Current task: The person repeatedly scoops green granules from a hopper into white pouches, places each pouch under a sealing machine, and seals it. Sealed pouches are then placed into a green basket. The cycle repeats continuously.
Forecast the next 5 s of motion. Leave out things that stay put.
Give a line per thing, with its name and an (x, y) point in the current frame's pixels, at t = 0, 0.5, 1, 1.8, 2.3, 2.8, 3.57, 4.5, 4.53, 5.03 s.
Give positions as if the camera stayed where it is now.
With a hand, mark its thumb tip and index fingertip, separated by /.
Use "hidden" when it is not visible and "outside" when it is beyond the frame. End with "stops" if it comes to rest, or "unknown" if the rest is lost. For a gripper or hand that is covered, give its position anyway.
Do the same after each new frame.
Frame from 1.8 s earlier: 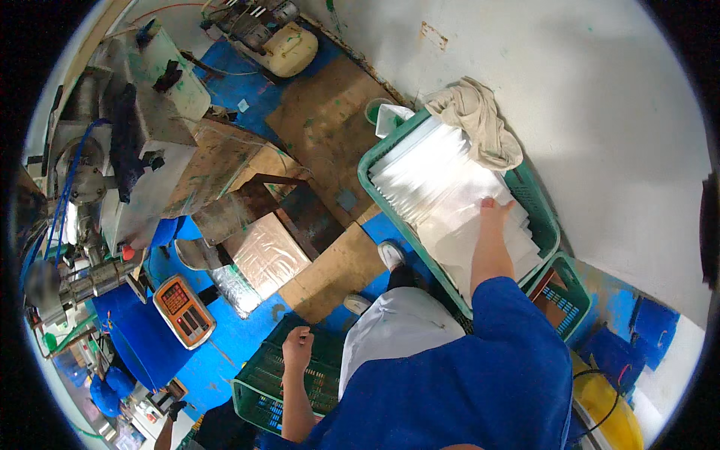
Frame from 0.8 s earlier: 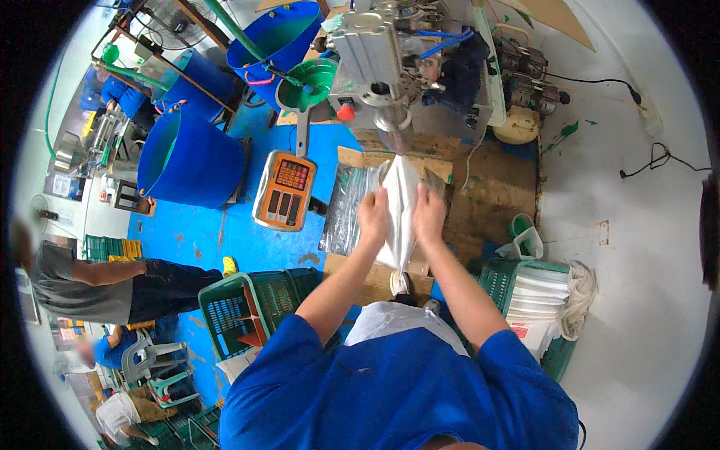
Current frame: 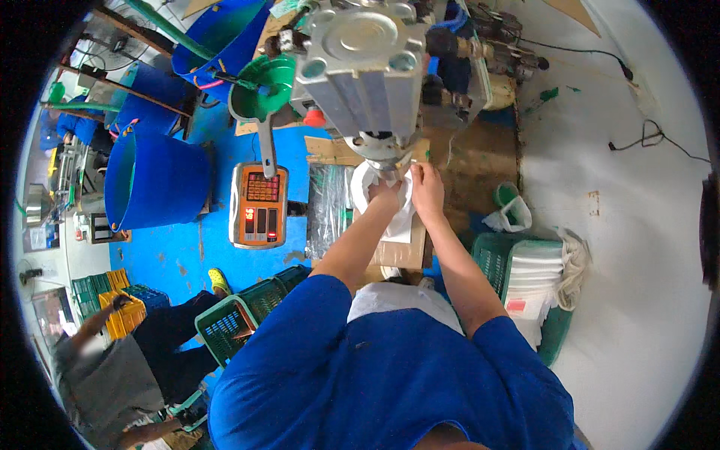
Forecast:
white plastic pouch: (382, 202) (388, 195) (389, 194) (399, 190) stops
green divided crate stacked on a yellow crate: hidden hidden outside outside outside outside (245, 444) (281, 426) stops
left hand: (396, 190)/(398, 178) (322, 224)/(324, 214) (318, 331)/(319, 327) (355, 376)/(355, 374) (313, 421)/(311, 420) (264, 439)/(264, 439) (259, 448)/outside (255, 406)/(262, 412) (252, 409)/(257, 413) (204, 308)/(198, 305)
right hand: (414, 167)/(417, 169) (424, 164)/(416, 170) (432, 160)/(417, 163) (422, 280)/(428, 275) (333, 379)/(331, 372) (348, 341)/(349, 335) (349, 394)/(354, 392) (427, 354)/(431, 349) (424, 352)/(428, 347) (400, 313)/(406, 309)

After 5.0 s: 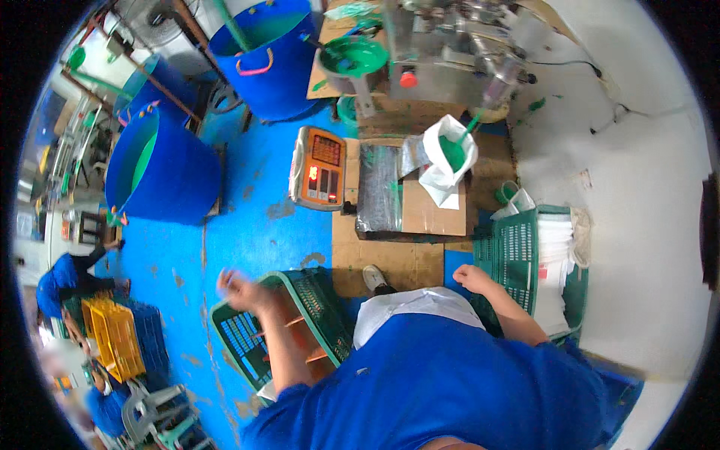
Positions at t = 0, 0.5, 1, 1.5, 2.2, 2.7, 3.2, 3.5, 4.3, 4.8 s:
white plastic pouch: (448, 160) (448, 160) (448, 160) (448, 160) (438, 183) (270, 362) (279, 357) (265, 360) (253, 354) (245, 350)
white plastic pouch: hidden hidden hidden hidden hidden hidden hidden hidden (540, 271) (565, 232)
left hand: (239, 278)/(232, 275) (416, 253)/(419, 232) (385, 278)/(381, 278) (418, 196)/(418, 200) (410, 194)/(411, 198) (292, 394)/(285, 385) (287, 378)/(284, 370) (273, 396)/(271, 399) (408, 241)/(409, 237) (500, 230)/(495, 230)
right hand: (451, 276)/(453, 276) (452, 193)/(415, 211) (398, 134)/(391, 148) (462, 130)/(466, 140) (454, 148)/(462, 148) (239, 341)/(243, 330) (256, 353)/(247, 348) (229, 334)/(223, 329) (545, 268)/(535, 266) (541, 237)/(531, 235)

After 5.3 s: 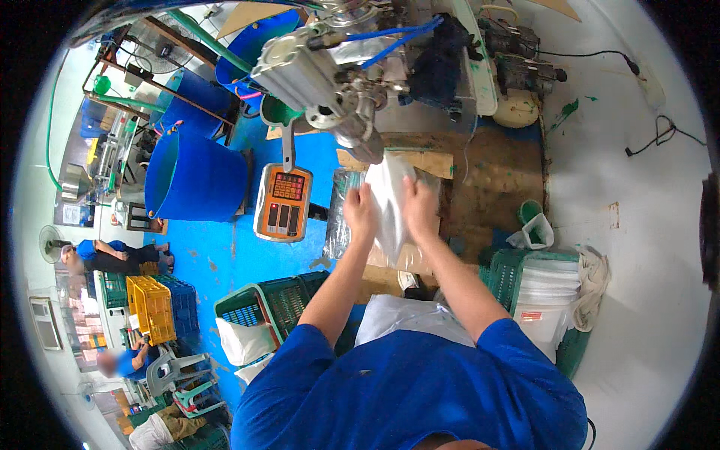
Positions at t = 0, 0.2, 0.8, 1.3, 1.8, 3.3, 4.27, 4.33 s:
white plastic pouch: (389, 207) (398, 189) (395, 198) stops
beige cloth rag: (591, 288) (591, 288) (591, 288) (591, 288) (591, 288) (621, 319) (602, 303) (602, 303)
left hand: (365, 187)/(368, 200) (367, 168)/(368, 177) (406, 210)/(408, 204) (360, 236)/(363, 223) (350, 227)/(347, 214) (628, 317)/(638, 286) (573, 344)/(590, 324) (559, 352)/(583, 338)
right hand: (404, 183)/(408, 197) (429, 161)/(435, 175) (429, 176)/(433, 178) (431, 184)/(430, 177) (454, 192)/(462, 183) (599, 322)/(624, 308) (580, 327)/(555, 295) (587, 310)/(557, 281)

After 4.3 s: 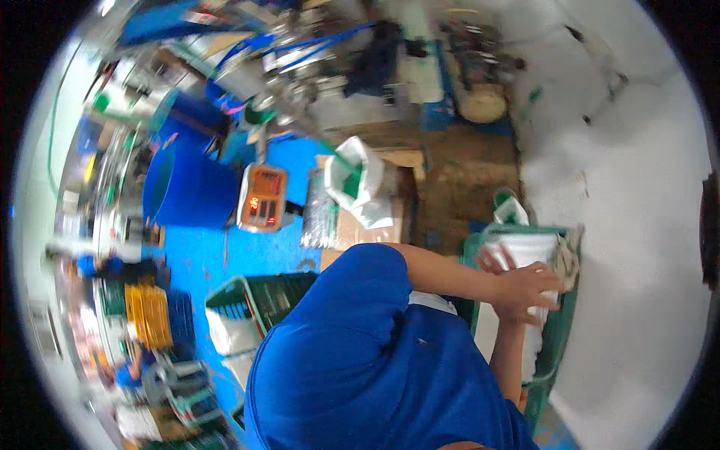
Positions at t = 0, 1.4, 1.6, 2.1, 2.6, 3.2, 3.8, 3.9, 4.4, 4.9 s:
white plastic pouch: (357, 180) (357, 180) (357, 180) (363, 175) (332, 209) (199, 316) (220, 312) stops
left hand: (527, 316)/(550, 298) (351, 322)/(350, 310) (312, 305)/(314, 301) (372, 202)/(373, 194) (320, 227)/(324, 230) (205, 336)/(202, 331) (213, 341)/(207, 340) (208, 327)/(203, 325) (280, 336)/(280, 329) (374, 287)/(374, 280)
right hand: (548, 268)/(509, 240) (477, 157)/(466, 163) (437, 149)/(438, 158) (375, 148)/(376, 151) (341, 177)/(345, 167) (183, 295)/(181, 287) (204, 288)/(200, 284) (211, 289)/(207, 281) (479, 270)/(484, 269) (524, 287)/(523, 288)

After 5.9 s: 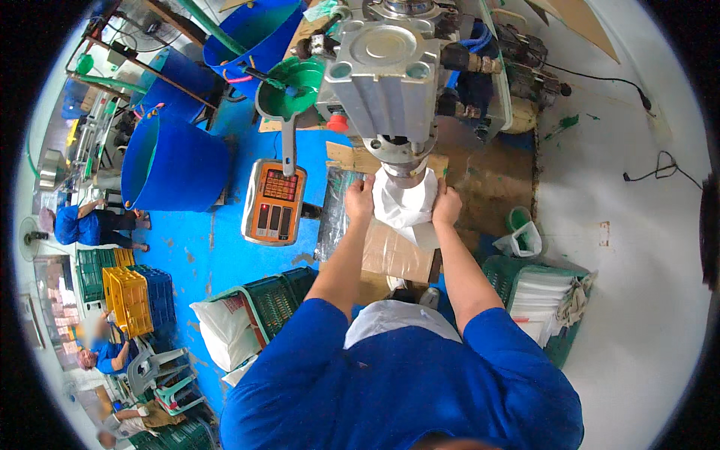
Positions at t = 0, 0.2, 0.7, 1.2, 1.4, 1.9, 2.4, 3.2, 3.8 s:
beige cloth rag: (574, 300) (574, 300) (574, 300) (574, 300) (574, 300) (570, 298) (609, 316) (586, 291) (574, 307)
left hand: (368, 177)/(364, 183) (400, 187)/(395, 171) (403, 211)/(406, 205) (374, 291)/(378, 282) (385, 299)/(393, 284) (557, 260)/(554, 249) (625, 290)/(615, 285) (523, 316)/(519, 307) (504, 337)/(520, 315)
right hand: (441, 178)/(440, 193) (443, 183)/(447, 193) (437, 185)/(431, 187) (438, 185)/(426, 185) (454, 200)/(453, 196) (568, 308)/(571, 311) (594, 316)/(596, 304) (546, 345)/(558, 340) (477, 287)/(446, 285)

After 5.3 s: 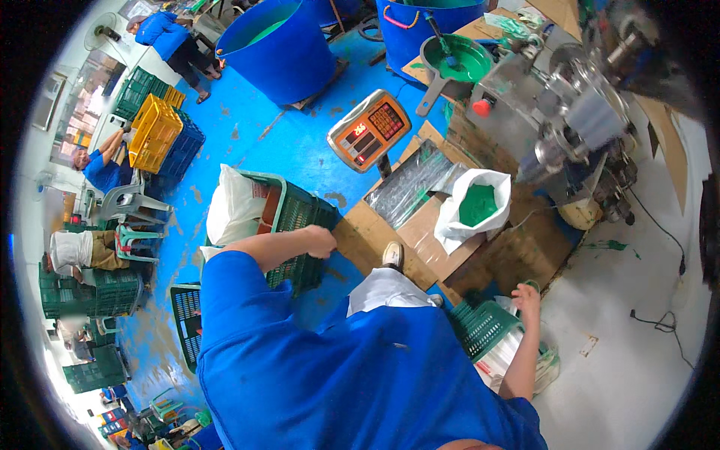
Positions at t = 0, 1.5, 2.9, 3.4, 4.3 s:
white plastic pouch: (474, 208) (357, 245) (245, 280) hidden hidden
white plastic pouch: hidden hidden hidden (471, 368) (457, 233)
left hand: (332, 260)/(331, 255) (331, 242)/(328, 246) (214, 253)/(214, 248) (382, 287)/(382, 283) (452, 191)/(444, 201)
right hand: (521, 286)/(517, 288) (397, 187)/(406, 192) (354, 226)/(355, 224) (495, 365)/(486, 360) (480, 208)/(466, 219)

